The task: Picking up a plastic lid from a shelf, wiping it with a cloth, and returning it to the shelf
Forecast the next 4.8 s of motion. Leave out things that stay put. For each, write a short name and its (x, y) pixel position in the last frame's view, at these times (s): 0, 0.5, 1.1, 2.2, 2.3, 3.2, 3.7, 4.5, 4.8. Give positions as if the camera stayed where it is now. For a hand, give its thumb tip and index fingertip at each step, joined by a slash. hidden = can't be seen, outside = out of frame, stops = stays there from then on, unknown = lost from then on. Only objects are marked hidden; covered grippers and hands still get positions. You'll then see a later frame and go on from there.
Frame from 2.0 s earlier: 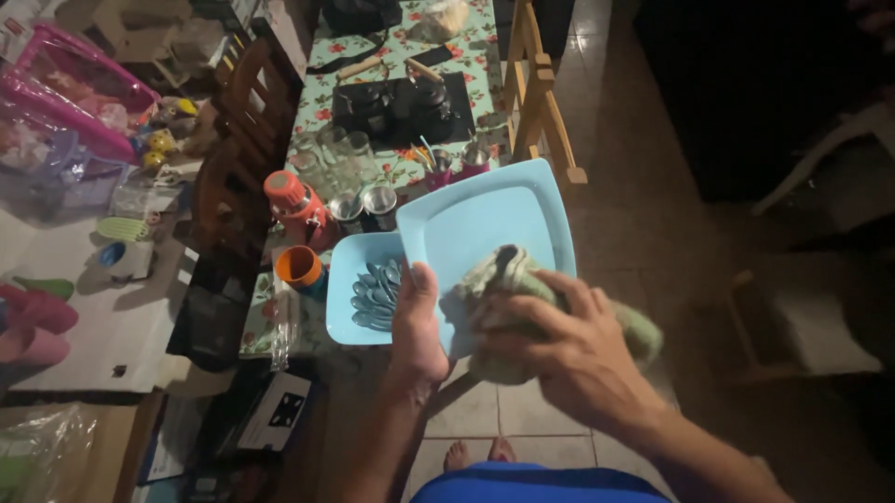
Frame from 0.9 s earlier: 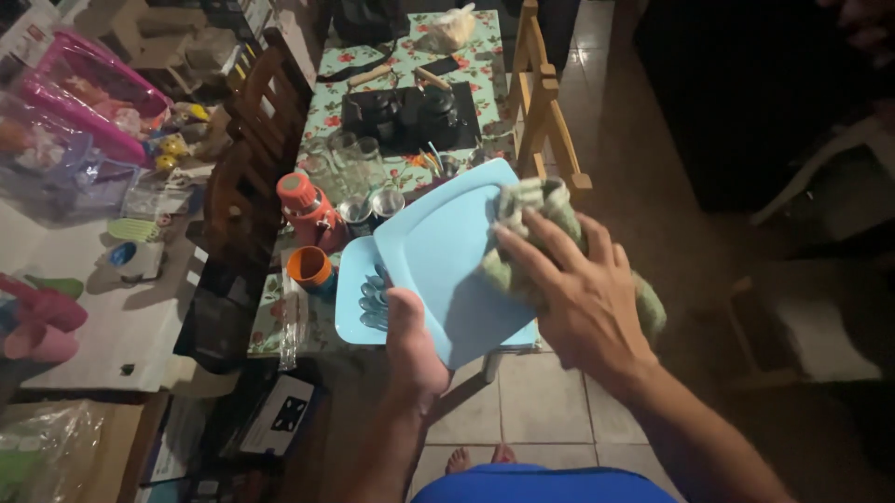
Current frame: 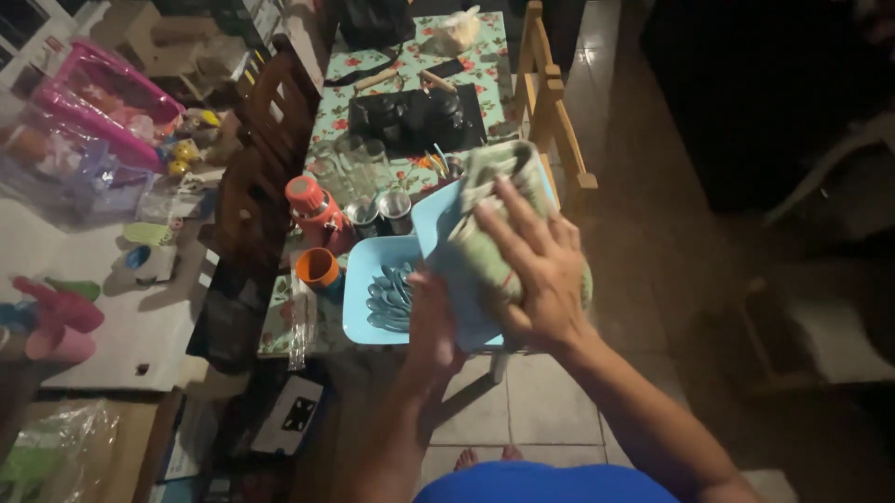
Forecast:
light blue square plastic lid: (482, 254) (486, 244) (512, 229) (504, 233) (498, 227) (473, 230) (503, 225) (474, 265) (500, 273)
green cloth: (503, 235) (512, 311) (605, 294) (522, 236) (503, 269) (607, 231) (580, 298) (597, 291) (581, 251)
left hand: (409, 275)/(459, 253) (417, 260)/(486, 258) (490, 281)/(401, 197) (467, 256)/(500, 248) (409, 260)/(461, 223) (395, 251)/(428, 227) (474, 240)/(439, 210) (417, 259)/(452, 234) (449, 290)/(504, 267)
right hand: (491, 282)/(477, 208) (502, 340)/(481, 331) (580, 278)/(591, 252) (471, 264)/(462, 215) (469, 297)/(434, 265) (586, 228)/(606, 167) (538, 296)/(551, 235) (576, 308)/(552, 308) (552, 268)/(579, 161)

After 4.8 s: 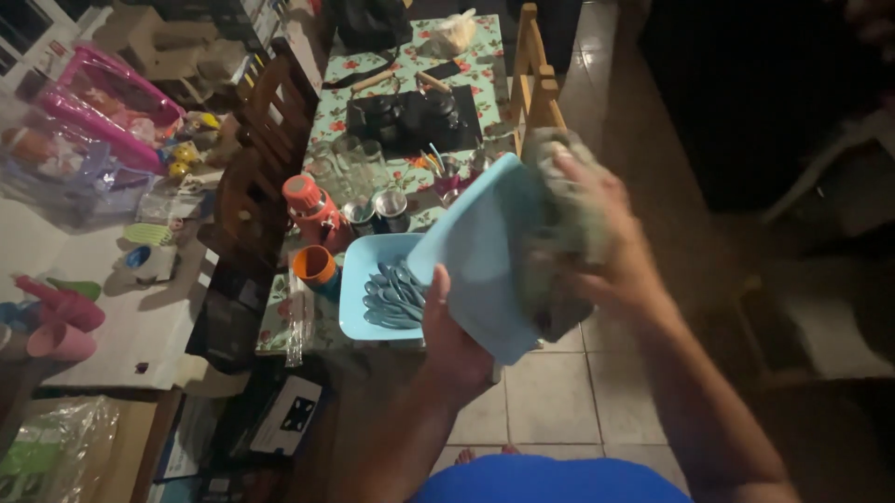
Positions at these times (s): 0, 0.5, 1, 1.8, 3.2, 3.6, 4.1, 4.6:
light blue square plastic lid: (487, 260) (510, 254) (469, 236) (445, 255) (473, 232) (454, 259) (299, 406) outside
green cloth: (562, 235) (489, 275) (533, 305) (523, 256) hidden hidden (509, 302) (509, 302)
left hand: (438, 276)/(491, 254) (412, 258)/(482, 221) (411, 246)/(429, 210) (404, 263)/(415, 246) (429, 258)/(438, 243) (397, 299)/(372, 268) (234, 501)/(201, 459) outside
right hand: (535, 252)/(559, 146) (456, 319)/(435, 259) (515, 326)/(491, 332) (518, 261)/(517, 239) (535, 240)/(541, 207) (520, 242)/(516, 202) (371, 353)/(357, 302) outside/(211, 466)

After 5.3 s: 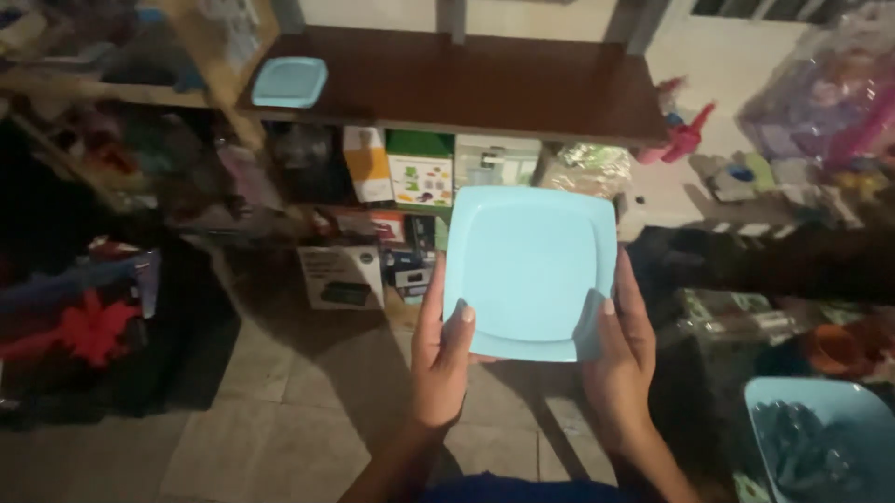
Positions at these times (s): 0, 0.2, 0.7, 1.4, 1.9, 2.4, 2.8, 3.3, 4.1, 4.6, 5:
light blue square plastic lid: (529, 272) (471, 266) (260, 233) (218, 128) (215, 86) (197, 68) (234, 52) (278, 63) (285, 73) stops
left hand: (464, 313)/(435, 259) (404, 307)/(379, 259) (187, 273)/(181, 235) (156, 152)/(143, 124) (168, 111)/(156, 92) (148, 70)/(154, 65) (190, 57)/(197, 48) (258, 87)/(247, 48) (273, 84)/(261, 65) (217, 32)/(200, 2) (156, 4)/outside
right hand: (603, 303)/(624, 256) (545, 292)/(566, 243) (313, 252)/(344, 204) (262, 143)/(301, 117) (250, 102)/(274, 71) (219, 83)/(247, 66) (258, 71)/(279, 51) (303, 79)/(309, 52) (306, 82)/(311, 64) (238, 24)/(254, 9) outside

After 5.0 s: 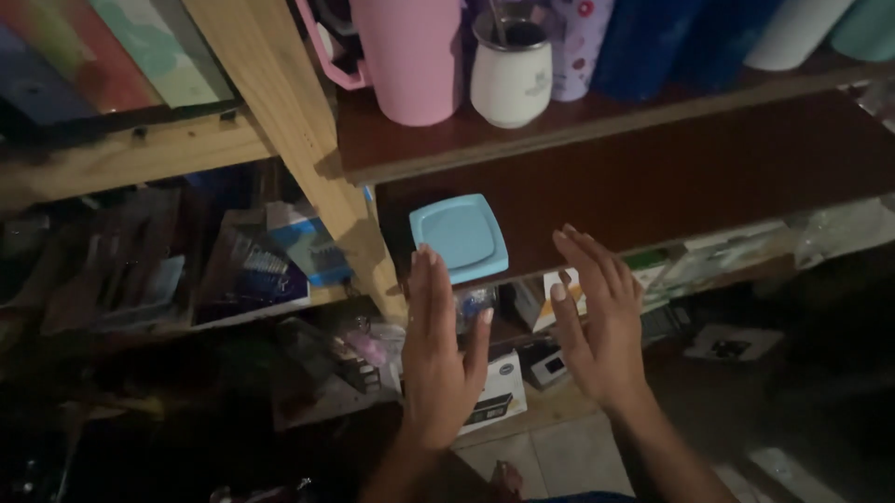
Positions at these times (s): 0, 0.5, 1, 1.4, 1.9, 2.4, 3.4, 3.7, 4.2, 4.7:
left hand: (488, 312)/(440, 258) (592, 369)/(557, 297) outside outside outside outside outside outside outside outside
right hand: (560, 289)/(555, 239) (726, 388)/(724, 317) outside outside outside unknown

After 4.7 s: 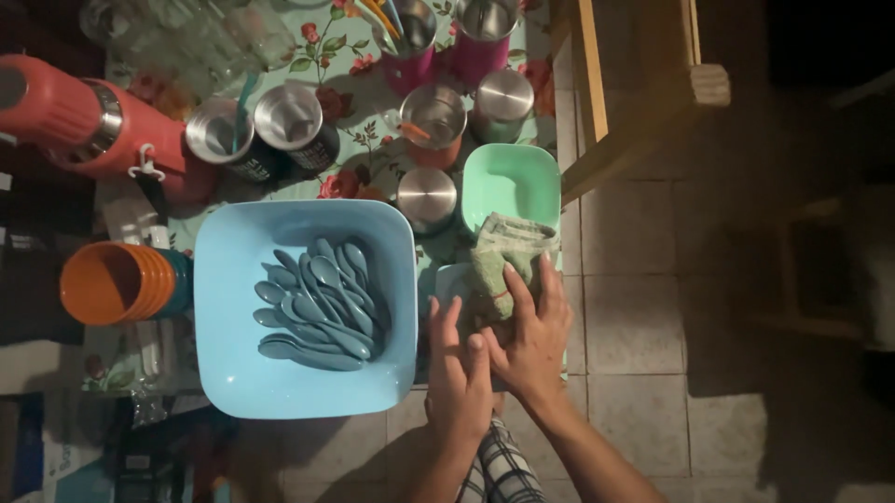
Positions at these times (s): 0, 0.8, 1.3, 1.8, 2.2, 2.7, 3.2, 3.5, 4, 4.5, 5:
light blue square plastic lid: (482, 310) (579, 363) outside outside outside outside outside outside hidden outside outside
green cloth: (509, 272) (609, 378) outside outside outside hidden outside hidden hidden outside outside
left hand: (471, 336)/(456, 302) (580, 450)/(571, 373) outside unknown
right hand: (479, 324)/(509, 271) outside unknown

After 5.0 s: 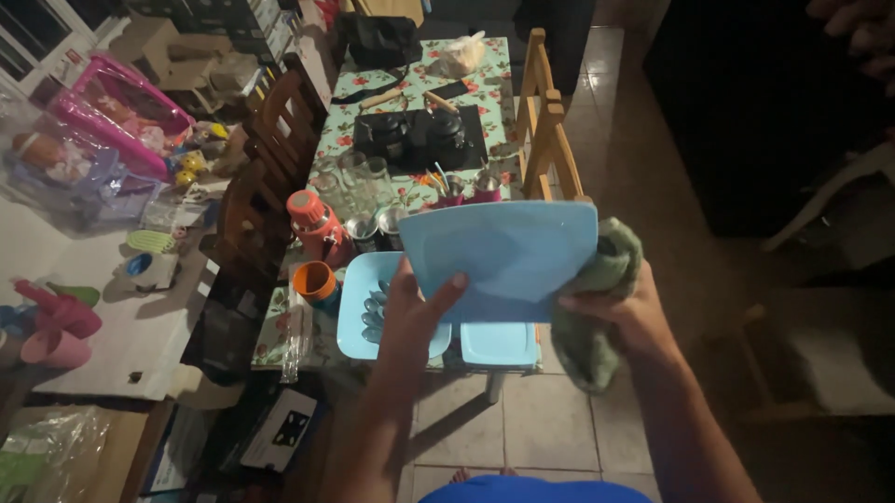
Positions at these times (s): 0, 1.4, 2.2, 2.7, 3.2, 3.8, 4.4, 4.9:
light blue square plastic lid: (501, 261) (477, 235) (492, 268) (472, 264) (514, 250) (475, 260) (475, 273) (493, 282)
green cloth: (594, 300) (512, 332) (478, 250) (584, 258) (587, 296) (499, 326) (580, 277) (494, 273)
left hand: (469, 285)/(440, 244) (426, 264)/(488, 272) (459, 298)/(455, 284) (396, 271)/(446, 250) (484, 271)/(434, 227) (421, 285)/(505, 277) (409, 295)/(478, 264) (400, 285)/(475, 253)
right hand: (559, 302)/(572, 270) (491, 343)/(474, 342) (473, 277)/(436, 250) (579, 259)/(566, 217) (540, 300)/(547, 259) (510, 373)/(456, 341) (564, 295)/(552, 244) (466, 315)/(450, 247)

